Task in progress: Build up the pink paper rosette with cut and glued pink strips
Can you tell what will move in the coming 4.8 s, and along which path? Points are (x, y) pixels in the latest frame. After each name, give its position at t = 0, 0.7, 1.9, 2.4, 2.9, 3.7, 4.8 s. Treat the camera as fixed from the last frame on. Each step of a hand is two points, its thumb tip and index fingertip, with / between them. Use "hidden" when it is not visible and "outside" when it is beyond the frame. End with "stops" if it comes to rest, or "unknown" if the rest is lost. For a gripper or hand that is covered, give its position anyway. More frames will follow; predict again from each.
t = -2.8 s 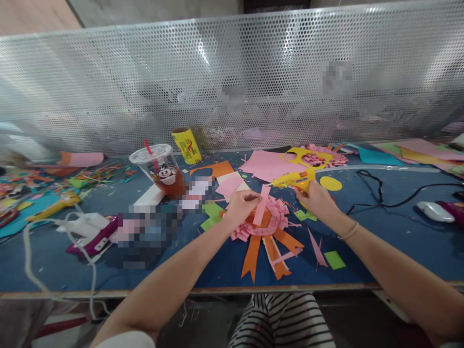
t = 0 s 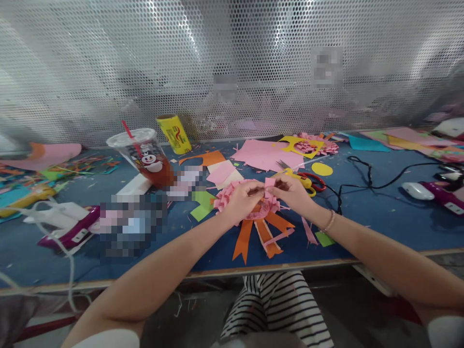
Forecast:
yellow hot glue gun: (297, 179) (297, 179) (297, 179) (287, 179) (296, 157) (294, 158) (302, 170)
short pink paper strip: (268, 185) (270, 186) (256, 175) (259, 176) (254, 173) (260, 177) (252, 174)
left hand: (263, 193)/(269, 194) (270, 195)/(272, 198) (257, 180)/(249, 179) (257, 180)/(253, 179) (252, 178)/(248, 176) (258, 184)/(255, 181) (255, 180)/(249, 179)
right hand: (267, 189)/(270, 187) (270, 187)/(273, 186) (293, 173)/(295, 168) (286, 184)/(290, 178) (293, 170)/(303, 158) (293, 169)/(299, 158) (305, 170)/(308, 164)

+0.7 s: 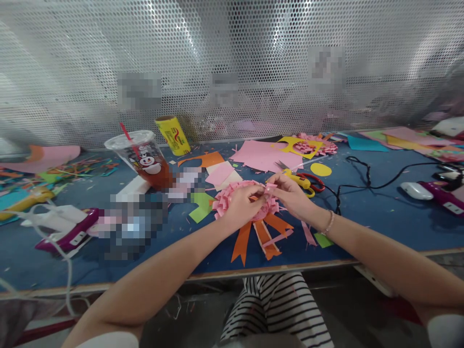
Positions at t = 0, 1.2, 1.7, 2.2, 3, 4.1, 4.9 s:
yellow hot glue gun: (297, 179) (297, 179) (285, 180) (295, 158) (292, 159) (301, 171) (315, 176)
short pink paper strip: (268, 188) (254, 177) (258, 177) (252, 175) (259, 178) (251, 175) (261, 173)
left hand: (268, 196)/(271, 200) (255, 182)/(248, 180) (256, 182)/(251, 180) (251, 179)/(247, 178) (257, 185)/(253, 182) (254, 181)/(248, 180) (246, 179)/(242, 174)
right hand: (269, 189)/(272, 187) (292, 174)/(294, 169) (285, 185)/(289, 179) (292, 171)/(302, 159) (292, 170)/(298, 159) (304, 171)/(307, 164) (261, 176)/(265, 177)

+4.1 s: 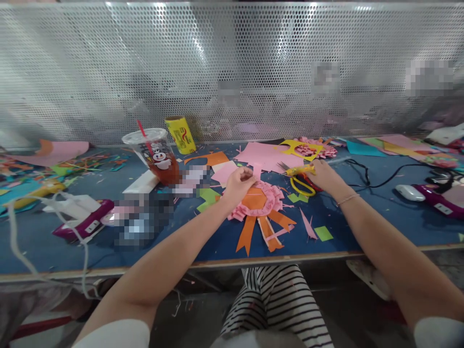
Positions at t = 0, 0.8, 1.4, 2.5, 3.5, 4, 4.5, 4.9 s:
pink paper rosette with orange tails: (254, 199) (254, 199) (257, 201) (256, 201) (256, 202) (257, 200) (255, 196) (247, 193)
yellow hot glue gun: (303, 170) (317, 173) stops
short pink paper strip: (257, 172) (266, 171) hidden (270, 175) (267, 173) (275, 168) (301, 151) (290, 153)
left hand: (259, 177)/(254, 177) (252, 175)/(248, 171) (260, 198)/(262, 194) (251, 194)/(249, 178) (241, 183)/(246, 170) (245, 182)/(246, 172) (242, 182)/(242, 168) (234, 176)/(235, 164)
right hand: (306, 171)/(308, 165) (266, 173)/(269, 175) unknown

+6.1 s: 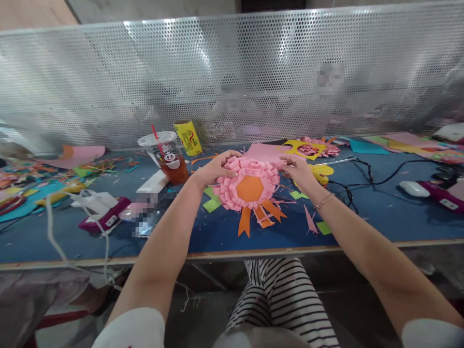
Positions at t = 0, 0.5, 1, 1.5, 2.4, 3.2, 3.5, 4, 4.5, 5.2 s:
pink paper rosette with orange tails: (249, 189) (259, 186) (264, 187) (264, 186) (267, 187) (265, 182) (262, 165) (262, 157) (260, 159) (258, 157)
short pink paper strip: (281, 160) (277, 162) (275, 170) (274, 172) (272, 174) (274, 172) hidden hidden hidden hidden
left hand: (237, 176)/(242, 158) (250, 183)/(249, 166) (260, 186)/(260, 180) (257, 183)/(258, 175) (262, 186)/(265, 180) (258, 182)/(260, 178) (254, 174)/(260, 175) (255, 178)/(258, 184) (257, 178)/(259, 184) (253, 174)/(257, 178)
right hand: (281, 166)/(279, 159) (285, 158)/(281, 156) (277, 168)/(276, 164) (276, 170)/(277, 167) (276, 171)/(270, 171) (280, 176)/(270, 167) (277, 182)/(272, 174) (277, 183)/(268, 176) (275, 183)/(266, 174) (275, 183)/(263, 171)

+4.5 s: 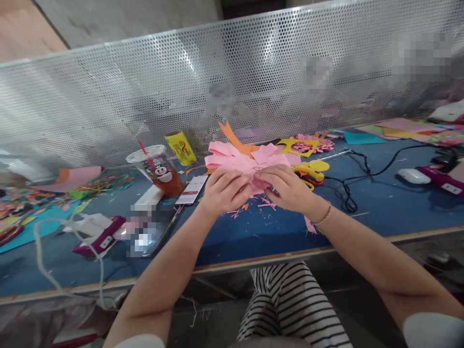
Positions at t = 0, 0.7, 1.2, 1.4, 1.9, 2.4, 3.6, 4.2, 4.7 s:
pink paper rosette with orange tails: (248, 164) (246, 163) (246, 163) (249, 175) (255, 181) (248, 171) (244, 160) (244, 164) (248, 169)
left hand: (247, 184)/(249, 190) (243, 181)/(247, 184) (241, 177)/(248, 178) (244, 176)/(248, 174) (250, 180)/(251, 176) (244, 177)/(248, 178) (243, 182)/(250, 187) (246, 183)/(249, 189) (245, 179)/(249, 181)
right hand: (266, 188)/(255, 180) (267, 187)/(252, 177) (270, 184)/(257, 166) (273, 174)/(267, 161) (267, 174)/(264, 163) (267, 185)/(259, 175) (266, 189)/(252, 181) (266, 189)/(254, 173) (267, 186)/(254, 171)

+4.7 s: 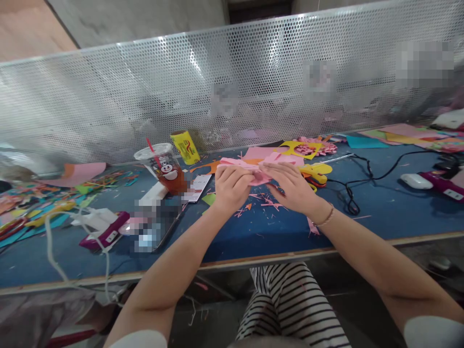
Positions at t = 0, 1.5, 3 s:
pink paper rosette with orange tails: (254, 169) (263, 159) (271, 165)
left hand: (251, 178)/(255, 181) (241, 163)/(232, 165) (239, 162)/(240, 164)
right hand: (272, 186)/(260, 171) (289, 164)/(285, 168) (283, 168)/(290, 163)

